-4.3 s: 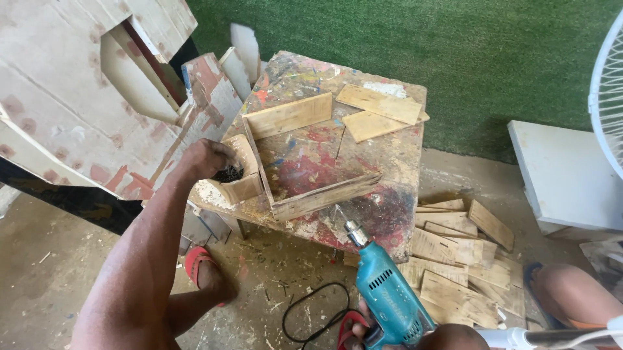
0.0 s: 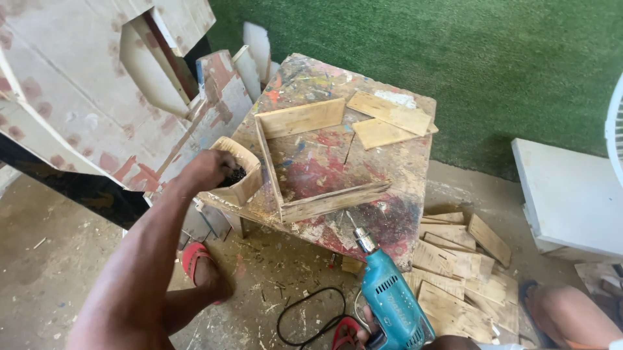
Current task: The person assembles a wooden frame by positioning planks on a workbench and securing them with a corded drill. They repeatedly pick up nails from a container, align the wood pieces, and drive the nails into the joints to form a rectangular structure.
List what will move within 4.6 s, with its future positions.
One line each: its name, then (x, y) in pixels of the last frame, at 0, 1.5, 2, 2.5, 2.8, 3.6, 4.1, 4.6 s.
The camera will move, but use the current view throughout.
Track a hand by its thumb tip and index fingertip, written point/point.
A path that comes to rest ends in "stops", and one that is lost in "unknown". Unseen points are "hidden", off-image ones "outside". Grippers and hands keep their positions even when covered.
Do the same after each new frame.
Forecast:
teal corded drill: (392, 301) (392, 305) (392, 305) (346, 305) (334, 306) (344, 311) (362, 301) (356, 300)
three-sided wooden frame: (269, 165) (269, 165) (269, 165) (269, 165) (269, 165) (269, 165) (273, 164) (288, 158)
small dark nail: hidden hidden hidden (283, 219) (275, 226) (286, 217) (317, 200) (314, 207)
left hand: (224, 171)/(232, 171) (224, 180)/(232, 170) (222, 174)/(236, 168) (264, 224)/(268, 215) (268, 218)/(272, 218) (287, 216)/(289, 215) (280, 179)/(273, 183) (301, 158)/(272, 138)
right hand: (410, 309)/(367, 311) (400, 345)/(371, 310) outside/(372, 310) outside/(326, 325) outside/(314, 326) outside/(325, 324) (360, 346)/(342, 316) (353, 346)/(335, 317)

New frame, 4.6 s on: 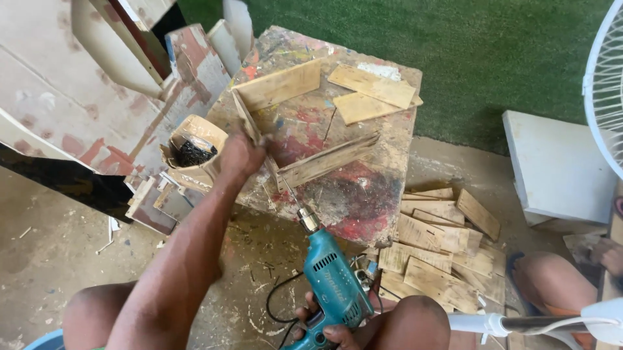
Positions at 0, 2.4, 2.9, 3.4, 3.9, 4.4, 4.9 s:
teal corded drill: (332, 280) hidden (318, 281) (318, 281) (315, 287) (316, 286) (315, 282)
small dark nail: (288, 187) hidden (285, 196) stops
left hand: (269, 135)/(238, 115) (270, 147)/(253, 132) (270, 148)/(255, 133) stops

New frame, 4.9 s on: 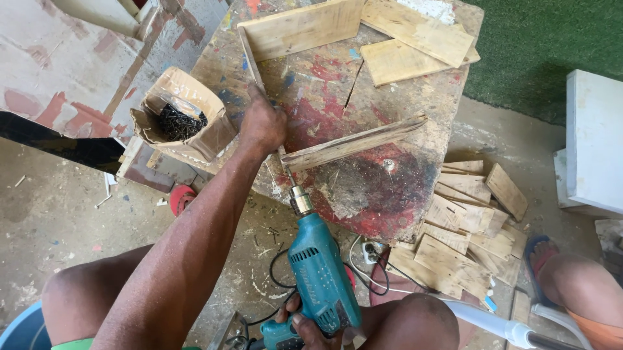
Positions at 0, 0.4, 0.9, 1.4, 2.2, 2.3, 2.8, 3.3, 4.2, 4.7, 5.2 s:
teal corded drill: (319, 273) (318, 271) (320, 266) (332, 267) (482, 237) (482, 211) (439, 171) (439, 172) (434, 172) stops
three-sided wooden frame: (262, 88) (263, 88) (263, 86) (267, 85) (271, 101) (265, 105) (240, 82) (236, 105) (279, 42) (288, 16) (279, 20)
left hand: (275, 112)/(251, 85) (275, 112)/(252, 83) (279, 108)/(253, 81) (282, 109)/(257, 85) (360, 191)/(371, 158) (347, 182)/(364, 142) (257, 166)/(277, 147) (255, 189)/(278, 171) (250, 89)/(251, 83) (286, 25)/(299, 13) (428, 90)/(399, 49)
right hand: (295, 313)/(293, 307) (292, 309)/(293, 301) (300, 305)/(308, 277) (335, 316)/(316, 278) (464, 267)/(458, 232) (476, 242)/(456, 209) (429, 195)/(419, 177) (431, 194)/(453, 189) (436, 193)/(470, 191) (436, 198)/(464, 193) (441, 192)/(474, 177)

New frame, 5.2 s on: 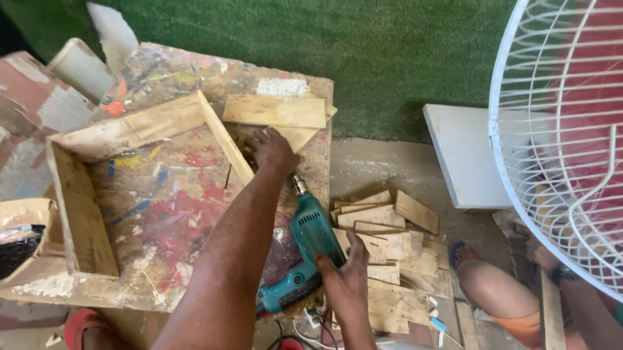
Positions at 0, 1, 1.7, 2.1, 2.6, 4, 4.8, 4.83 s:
teal corded drill: (313, 238) (306, 248) (308, 242) (309, 233) (312, 250) (320, 248) stops
light wooden plank: (290, 139) (318, 146) (320, 125) (184, 233) (176, 234) (172, 242) stops
left hand: (302, 157)/(266, 128) (335, 165)/(292, 133) (294, 138)/(290, 125) (159, 268)/(164, 241) (172, 245)/(166, 219) (113, 274)/(114, 249) (99, 277)/(112, 250) (101, 278)/(113, 253)
right hand: (320, 256)/(352, 230) (294, 281)/(333, 239) (298, 267)/(330, 228) (295, 260)/(325, 229) (269, 231)/(289, 193) (234, 215)/(252, 199) (247, 210)/(248, 189) (247, 210)/(247, 189)

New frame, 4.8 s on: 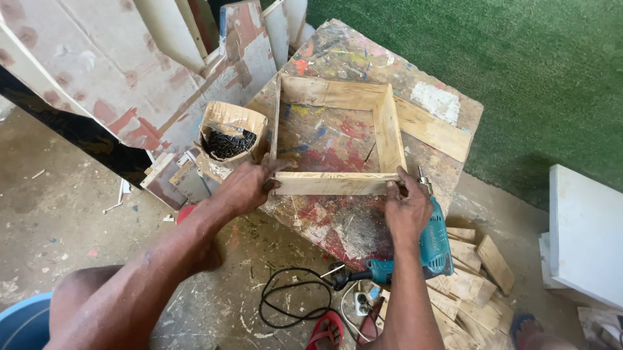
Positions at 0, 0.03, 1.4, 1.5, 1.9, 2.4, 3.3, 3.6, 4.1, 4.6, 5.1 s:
right hand: (393, 184)/(401, 168) (393, 184)/(401, 168) (402, 193)/(401, 180) (402, 199)/(400, 183) (397, 199)/(398, 180) (404, 196)/(404, 177) (405, 177)/(406, 176) (399, 184)/(404, 177) (395, 190)/(399, 177) stops

